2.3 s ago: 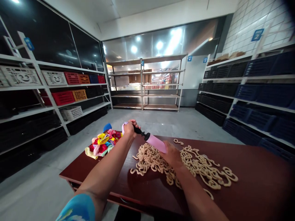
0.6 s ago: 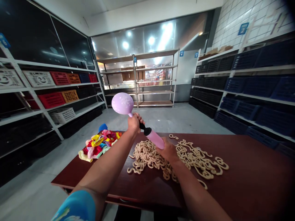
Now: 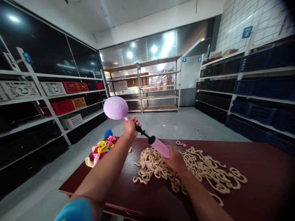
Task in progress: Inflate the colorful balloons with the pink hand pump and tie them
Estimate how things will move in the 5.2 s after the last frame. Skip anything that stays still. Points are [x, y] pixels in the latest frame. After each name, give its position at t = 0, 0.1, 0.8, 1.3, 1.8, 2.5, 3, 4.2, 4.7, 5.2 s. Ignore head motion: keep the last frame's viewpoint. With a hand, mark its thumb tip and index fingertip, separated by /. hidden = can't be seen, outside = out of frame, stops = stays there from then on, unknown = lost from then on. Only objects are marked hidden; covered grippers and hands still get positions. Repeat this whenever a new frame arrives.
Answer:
pink hand pump: [158, 145] [158, 145] [159, 145] [159, 145] [158, 146] [159, 146] [157, 145] [162, 143] [161, 143] [156, 139]
light purple balloon: [116, 108] [124, 113] [108, 107] [112, 110] [118, 111] [108, 101] [114, 112] [107, 97] [124, 114] [99, 101]
left hand: [136, 119]/[134, 120] [142, 124]/[140, 125] [131, 116]/[128, 117] [136, 119]/[134, 120] [141, 123]/[139, 124] [133, 114]/[131, 114] [138, 121]/[136, 122] [129, 112]/[128, 112] [145, 124]/[144, 125] [127, 111]/[125, 113]
right hand: [165, 155]/[166, 148] [165, 155]/[165, 148] [166, 155]/[167, 148] [166, 154]/[166, 146] [165, 156]/[165, 149] [164, 156]/[165, 149] [164, 156]/[164, 148] [168, 153]/[169, 146] [167, 152]/[168, 145] [163, 148]/[164, 142]

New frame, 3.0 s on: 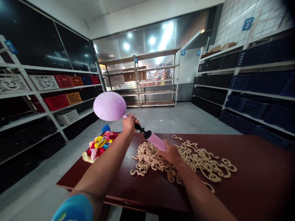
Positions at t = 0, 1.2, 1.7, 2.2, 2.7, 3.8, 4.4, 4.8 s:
pink hand pump: [154, 139] [159, 138] [158, 137] [153, 133] [155, 136] [155, 137] stops
light purple balloon: [110, 106] [102, 91] [120, 108] [93, 95] [109, 108] [90, 93] [115, 108] [96, 103]
left hand: [134, 116]/[132, 116] [126, 106]/[124, 107] [142, 119]/[141, 120] [123, 106]/[121, 107] [133, 114]/[131, 115] [123, 108]/[122, 108] [138, 119]/[136, 121] [126, 112]/[125, 113]
right hand: [160, 149]/[161, 142] [165, 146]/[165, 140] [164, 146]/[165, 139] [160, 142]/[161, 136] [161, 144]/[161, 138] stops

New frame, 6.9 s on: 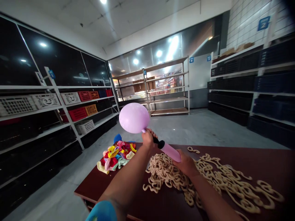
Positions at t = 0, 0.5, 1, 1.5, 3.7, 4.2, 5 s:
pink hand pump: [168, 149] [168, 149] [167, 149] [167, 149] [214, 182] stops
light purple balloon: [134, 118] [107, 115] [129, 116] [113, 116] [169, 130] [185, 138] [158, 129]
left hand: [151, 130]/[150, 132] [136, 122]/[135, 123] [146, 127]/[145, 128] [141, 124]/[140, 126] [165, 156]/[163, 155] [170, 166]/[171, 166] [155, 151]/[156, 155]
right hand: [175, 159]/[175, 152] [175, 158]/[175, 152] [175, 158]/[175, 151] [175, 159]/[175, 152] [164, 156]/[160, 154] unknown

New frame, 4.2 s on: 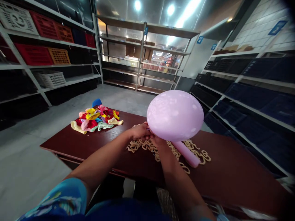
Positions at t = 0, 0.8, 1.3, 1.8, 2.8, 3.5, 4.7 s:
light purple balloon: [175, 115] [148, 101] [128, 107] [138, 105] [133, 106] [127, 96] [138, 109]
short beige string: hidden hidden hidden [137, 122] [128, 118] hidden [140, 121]
left hand: [153, 135]/[153, 135] [142, 121]/[142, 125] [134, 117]/[134, 118] [138, 118]/[139, 122] [137, 118]/[135, 120] [136, 119]/[135, 120] [140, 122]/[140, 127]

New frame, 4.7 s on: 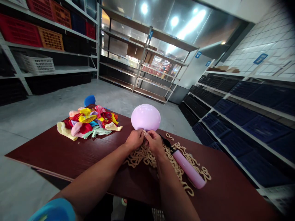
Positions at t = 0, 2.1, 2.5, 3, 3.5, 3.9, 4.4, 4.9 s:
pink hand pump: [185, 165] [185, 165] [185, 165] [185, 165] [185, 165] [185, 165] [182, 160] [160, 158]
light purple balloon: [146, 118] [151, 112] [144, 118] hidden hidden hidden hidden hidden
pale yellow balloon: [113, 127] [113, 127] [122, 129] [133, 132] [138, 137] [136, 134] [128, 124] [120, 125]
short beige string: [144, 131] [150, 119] hidden hidden hidden hidden hidden hidden
left hand: [144, 132]/[144, 137] [151, 118]/[149, 124] [128, 124]/[125, 124] [133, 132]/[133, 131] [134, 130]/[138, 143] [137, 133]/[142, 136] [135, 123]/[136, 120] [128, 123]/[128, 119]
right hand: [146, 133]/[147, 136] [152, 132]/[153, 128] [150, 133]/[150, 129] [143, 136]/[144, 129] [142, 138]/[139, 137] [134, 149]/[132, 146] [183, 169]/[188, 162] [166, 171]/[168, 157]

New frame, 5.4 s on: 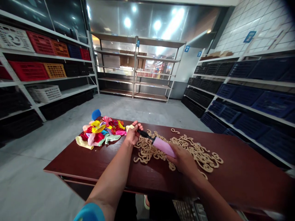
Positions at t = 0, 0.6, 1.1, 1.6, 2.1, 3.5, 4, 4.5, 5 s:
pink hand pump: [161, 145] [152, 135] [154, 134] [162, 131] [163, 132] [165, 129] [163, 131] [166, 129] [163, 131]
pale yellow balloon: [130, 128] [124, 131] [126, 125] [123, 105] [129, 96] [118, 79] [131, 104] [112, 64] [130, 110]
left hand: [138, 126]/[137, 122] [124, 121]/[129, 130] [134, 117]/[135, 114] [134, 92]/[141, 96] [146, 98]/[150, 102] [143, 94]/[143, 90] [152, 108]/[152, 107] [142, 88]/[142, 85] [153, 110]/[152, 109]
right hand: [168, 155]/[168, 144] [159, 144]/[159, 133] [157, 142]/[160, 133] [162, 139]/[165, 133] [163, 140]/[165, 135] [164, 138]/[166, 132] [164, 139]/[166, 134] [164, 137]/[167, 132] [163, 139]/[166, 134]

